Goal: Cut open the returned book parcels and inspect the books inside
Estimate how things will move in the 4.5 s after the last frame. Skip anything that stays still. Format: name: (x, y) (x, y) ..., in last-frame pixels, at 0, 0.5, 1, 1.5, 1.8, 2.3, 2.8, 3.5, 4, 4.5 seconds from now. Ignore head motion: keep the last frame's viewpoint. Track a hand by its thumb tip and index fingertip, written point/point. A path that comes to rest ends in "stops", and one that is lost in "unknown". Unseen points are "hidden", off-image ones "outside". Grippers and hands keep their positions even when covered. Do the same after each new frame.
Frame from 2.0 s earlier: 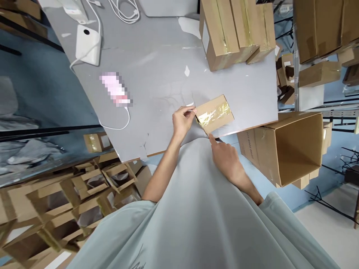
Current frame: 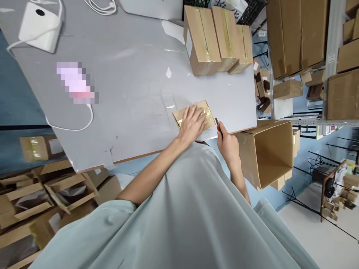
small taped cardboard box: (194, 118) (192, 117) (192, 117) (194, 120) (194, 121) (196, 120) (195, 122) (183, 123) (178, 118) (186, 114)
red and black utility knife: (219, 129) (211, 116) (209, 116) (213, 120) (213, 121) (216, 124) (216, 133) (210, 117) (207, 118) (210, 111)
left hand: (204, 121)/(208, 115) (205, 121)/(208, 114) (205, 120)/(209, 113) (207, 120)/(210, 116) (208, 121)/(210, 119) (208, 123)/(213, 121) (205, 126)/(209, 122) (183, 127)/(181, 119) (172, 129)/(156, 118) (176, 125)/(166, 109)
right hand: (219, 133)/(219, 121) (213, 119)/(212, 107) (212, 121)/(211, 107) (215, 122)/(215, 110) (215, 124)/(215, 113) (217, 129)/(218, 119) (219, 137)/(217, 129) (205, 113)/(207, 119) (201, 118)/(204, 123) (208, 115)/(208, 116)

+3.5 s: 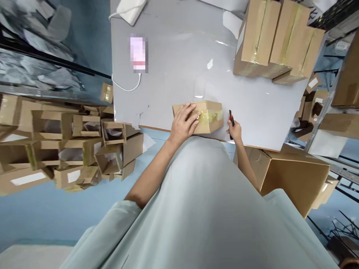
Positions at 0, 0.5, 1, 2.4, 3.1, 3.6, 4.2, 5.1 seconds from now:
small taped cardboard box: (200, 117) (198, 111) (207, 110) (207, 106) (212, 110) (216, 114) (215, 116) (217, 117)
red and black utility knife: (231, 122) (226, 122) (232, 116) (200, 106) (246, 118) (245, 129) (237, 129) (247, 124)
left hand: (198, 121)/(200, 114) (188, 119)/(179, 103) (194, 116)/(193, 98) (195, 114)/(198, 101) (197, 112)/(196, 100) (204, 112)/(200, 101) (202, 114)/(203, 107) (196, 117)/(196, 105)
right hand: (227, 116)/(227, 123) (219, 120)/(222, 125) (227, 120)/(229, 120) (199, 107)/(204, 108) (244, 120)/(247, 120) (242, 128)/(239, 127) (237, 123)/(232, 128) (240, 121)/(238, 124)

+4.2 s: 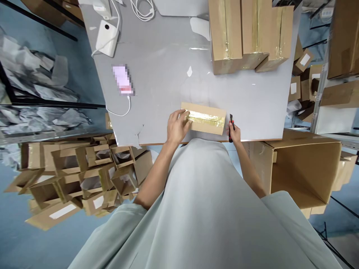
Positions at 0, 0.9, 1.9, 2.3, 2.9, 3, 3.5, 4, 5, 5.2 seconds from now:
small taped cardboard box: (204, 119) (207, 119) (200, 129) stops
red and black utility knife: (231, 126) (235, 119) (219, 124) (218, 125) (189, 142) (189, 141) (187, 140) (184, 143) stops
left hand: (191, 120)/(190, 113) (188, 124)/(187, 113) (183, 135)/(187, 119) (185, 135)/(186, 118) (181, 123)/(184, 120) stops
right hand: (229, 120)/(227, 125) (227, 118)/(228, 122) (214, 124)/(221, 120) (213, 125)/(220, 119) (185, 146)/(189, 135) (185, 145)/(190, 135) (183, 143)/(189, 136) (181, 147)/(188, 145) (188, 153)/(190, 147) (189, 153)/(190, 146)

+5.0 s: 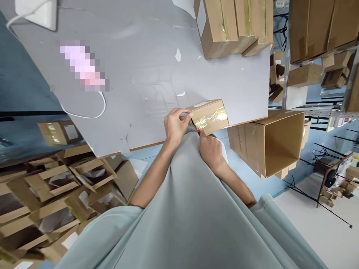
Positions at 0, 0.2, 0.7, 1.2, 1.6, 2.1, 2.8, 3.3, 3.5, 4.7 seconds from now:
small taped cardboard box: (209, 118) (208, 117) (208, 117) (208, 117) (211, 115) (207, 114) (206, 115) (207, 113) (207, 113) (193, 118)
red and black utility knife: (199, 132) (200, 132) (201, 132) (200, 137) (234, 127) (230, 117) (228, 116) (230, 123) (231, 125) (233, 107)
left hand: (190, 113)/(190, 111) (190, 112)/(189, 110) (189, 112)/(189, 110) (189, 111)/(189, 109) (215, 116)/(216, 107) (223, 118)/(224, 112) (221, 117)/(223, 111) (220, 115)/(223, 111) (222, 117)/(224, 111) (182, 121)/(168, 114)
right hand: (205, 139)/(202, 134) (206, 139)/(202, 133) (206, 138)/(203, 135) (205, 145)/(202, 137) (234, 130)/(232, 122) (229, 119)/(226, 112) (228, 119)/(228, 114) (230, 126)/(229, 124) (231, 128)/(230, 126) (214, 106)/(210, 108)

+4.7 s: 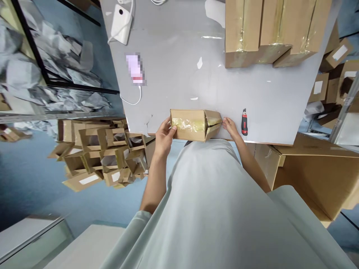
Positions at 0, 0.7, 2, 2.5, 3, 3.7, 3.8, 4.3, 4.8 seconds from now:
small taped cardboard box: (195, 125) (201, 114) (195, 110) (193, 113) (198, 116) (199, 115) (200, 115) (200, 114) (197, 112)
left hand: (176, 126)/(172, 116) (187, 107)/(187, 105) (183, 132)/(189, 126) (200, 124)/(203, 117) (216, 121)/(212, 114) (216, 122)/(212, 118) (218, 122)/(214, 118) (214, 120)/(216, 116) (189, 117)/(190, 115)
right hand: (223, 117)/(221, 117) (225, 112)/(225, 112) (221, 98)/(223, 94) (216, 116)/(216, 114) (226, 124)/(223, 122) (224, 123)/(222, 121) (224, 124)/(222, 122) (223, 126)/(223, 123) (214, 123)/(215, 118)

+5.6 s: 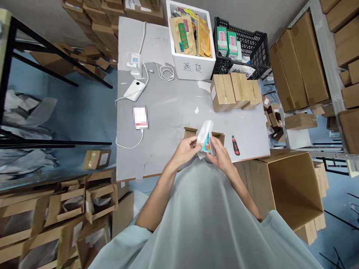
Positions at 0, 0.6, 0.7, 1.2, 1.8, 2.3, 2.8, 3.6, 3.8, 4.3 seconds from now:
white foam wrapping sleeve: (204, 137) (200, 146) (198, 148) (170, 146) (205, 141) (207, 147) hidden hidden hidden hidden
turquoise children's picture book: (206, 143) (207, 153) (208, 153) (229, 139) (245, 134) (243, 139) (224, 141) (224, 137) (223, 146) (216, 141)
left hand: (205, 144)/(205, 144) (201, 143)/(199, 143) (201, 144)/(198, 144) (162, 148)/(151, 143) (204, 148)/(206, 147) (214, 147)/(208, 147) (214, 139)/(212, 138) (207, 141)/(205, 139) (206, 142)/(206, 140) (202, 138)/(193, 125)
right hand: (205, 152)/(207, 135) (215, 147)/(210, 143) (218, 144)/(211, 144) (240, 137)/(236, 144) (260, 135)/(257, 144) (258, 141)/(252, 147) (241, 132)/(234, 132) (230, 140)/(230, 147) (241, 139)/(229, 141) (230, 145)/(226, 143)

